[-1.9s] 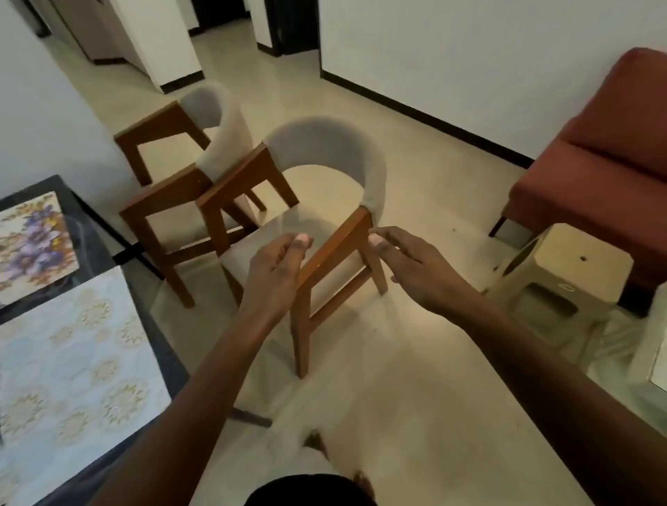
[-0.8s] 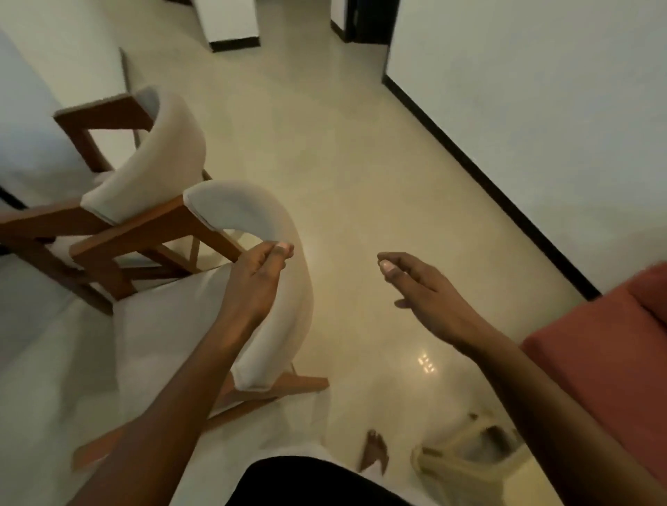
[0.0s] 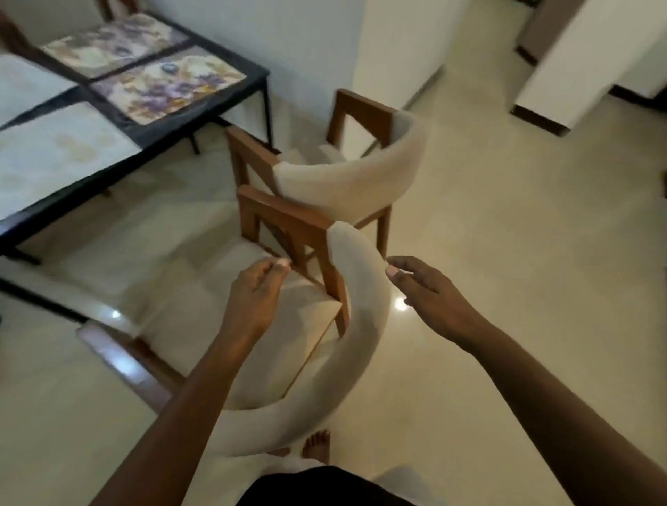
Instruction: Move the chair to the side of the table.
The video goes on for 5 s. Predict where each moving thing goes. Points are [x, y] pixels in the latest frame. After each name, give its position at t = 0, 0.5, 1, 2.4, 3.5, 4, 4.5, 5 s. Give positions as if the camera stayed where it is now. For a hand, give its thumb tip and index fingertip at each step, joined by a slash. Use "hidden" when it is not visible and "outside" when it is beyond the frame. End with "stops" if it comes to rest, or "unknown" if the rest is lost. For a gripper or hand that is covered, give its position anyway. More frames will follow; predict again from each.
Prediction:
wooden armchair with beige upholstery: [261, 334] [267, 323] [265, 322] [207, 300] [208, 283] stops
wooden armchair with beige upholstery: [328, 172] [328, 172] [328, 172] [328, 172] [328, 172] [326, 178] [329, 193] [329, 191]
left hand: [283, 258]/[292, 267] [204, 359]/[185, 352] [203, 406]/[183, 419] [110, 366]/[83, 381] [299, 175]/[275, 171] [317, 159]/[294, 165] [301, 171]/[290, 186] [310, 178]/[290, 188]
right hand: [392, 264]/[385, 258] [343, 235]/[344, 216] [335, 235]/[335, 225] [267, 217]/[269, 202] [377, 134]/[371, 125] [413, 117]/[414, 105] [403, 130]/[409, 120] [401, 121]/[399, 112]

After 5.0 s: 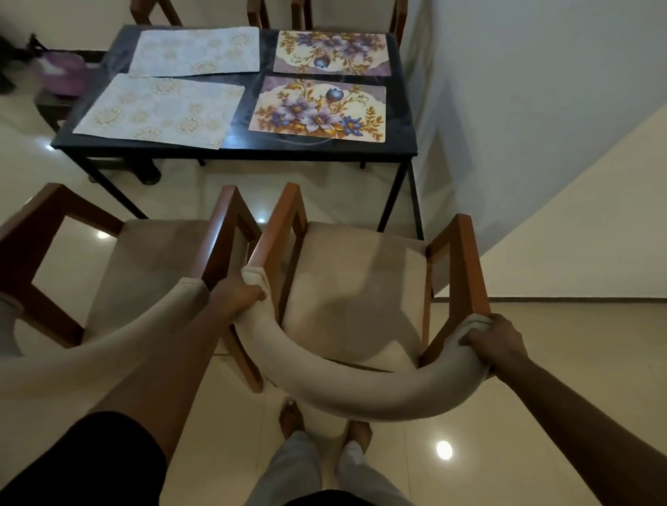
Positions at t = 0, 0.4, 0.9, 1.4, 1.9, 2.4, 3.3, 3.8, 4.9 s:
wooden armchair with beige upholstery: [356, 308] [347, 300] [341, 293] [339, 292] [339, 293] [296, 221] stops
left hand: [267, 293]/[248, 282] [253, 304]/[235, 300] [252, 298]/[235, 294] [246, 293]/[226, 293] [252, 288]/[223, 269] [235, 292]/[221, 271] outside outside outside
right hand: [461, 340]/[484, 324] [454, 309]/[470, 293] [446, 294]/[463, 275] [443, 296]/[460, 276] [420, 296]/[440, 267] [346, 286]/[354, 258] outside outside outside

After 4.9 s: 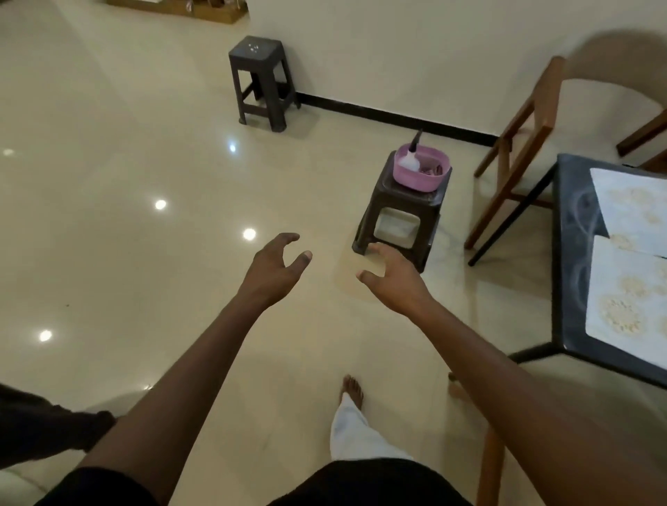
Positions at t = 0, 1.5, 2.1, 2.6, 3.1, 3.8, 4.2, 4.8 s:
wooden armchair with beige upholstery: [589, 130] [589, 130] [589, 130] [589, 130] [589, 122] [577, 143] [582, 149] [592, 153]
left hand: [308, 251]/[299, 235] outside outside outside outside outside outside outside
right hand: [360, 272]/[372, 244] outside/[428, 1] outside [581, 6]/[597, 17] [597, 48]/[596, 65] [574, 62]/[558, 72] [575, 65]/[566, 71] [584, 73]/[575, 78]

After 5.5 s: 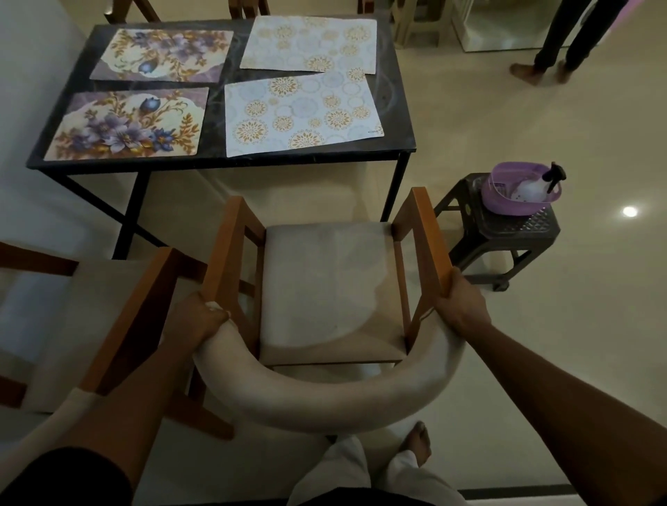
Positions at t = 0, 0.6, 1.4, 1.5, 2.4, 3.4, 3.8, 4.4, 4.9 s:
wooden armchair with beige upholstery: [73, 334] [73, 334] [73, 334] [73, 334] [58, 364] [66, 355] [96, 326] [108, 310] [104, 311]
left hand: [231, 311]/[210, 306] [226, 309]/[205, 303] [176, 287]/[162, 275] [136, 293]/[125, 285] outside outside outside outside outside
right hand: [431, 293]/[445, 275] [427, 292]/[440, 274] [319, 271]/[327, 240] [296, 274]/[304, 242] [54, 381]/[95, 351] [85, 380]/[117, 328] [124, 329]/[153, 279] [141, 306]/[167, 260] [136, 307]/[160, 270]

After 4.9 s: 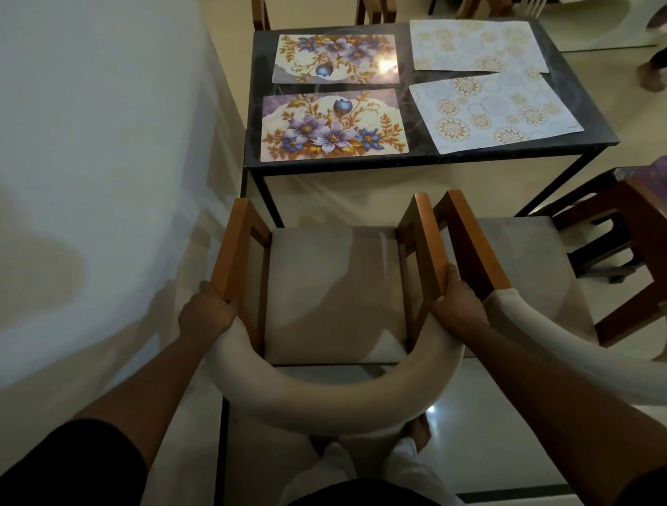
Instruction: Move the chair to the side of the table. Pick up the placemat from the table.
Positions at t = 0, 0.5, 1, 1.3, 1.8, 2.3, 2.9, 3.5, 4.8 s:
left hand: [233, 302]/[210, 300] [236, 306]/[211, 296] [267, 315]/[253, 286] [346, 311]/[336, 294] [504, 286]/[491, 266] outside outside outside outside
right hand: [429, 298]/[449, 262] [430, 304]/[453, 272] [422, 322]/[448, 288] [434, 309]/[456, 284] [574, 293]/[581, 272] outside outside outside outside

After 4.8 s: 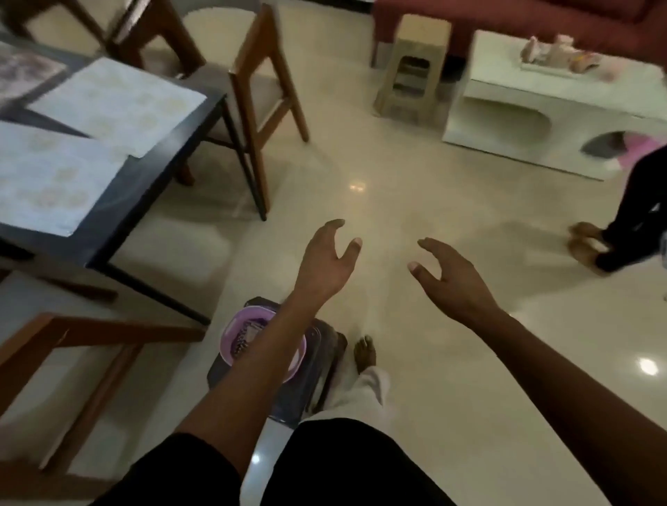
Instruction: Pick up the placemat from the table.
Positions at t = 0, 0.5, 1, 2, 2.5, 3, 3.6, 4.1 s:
left hand: [359, 238]/[343, 221] [259, 142]/[237, 141] [199, 110]/[172, 120] [45, 145]/[29, 162] outside outside outside outside
right hand: [413, 264]/[421, 243] [316, 138]/[312, 125] [254, 81]/[240, 73] [92, 91]/[87, 91] [53, 94]/[57, 98] outside outside [38, 119]/[35, 117]

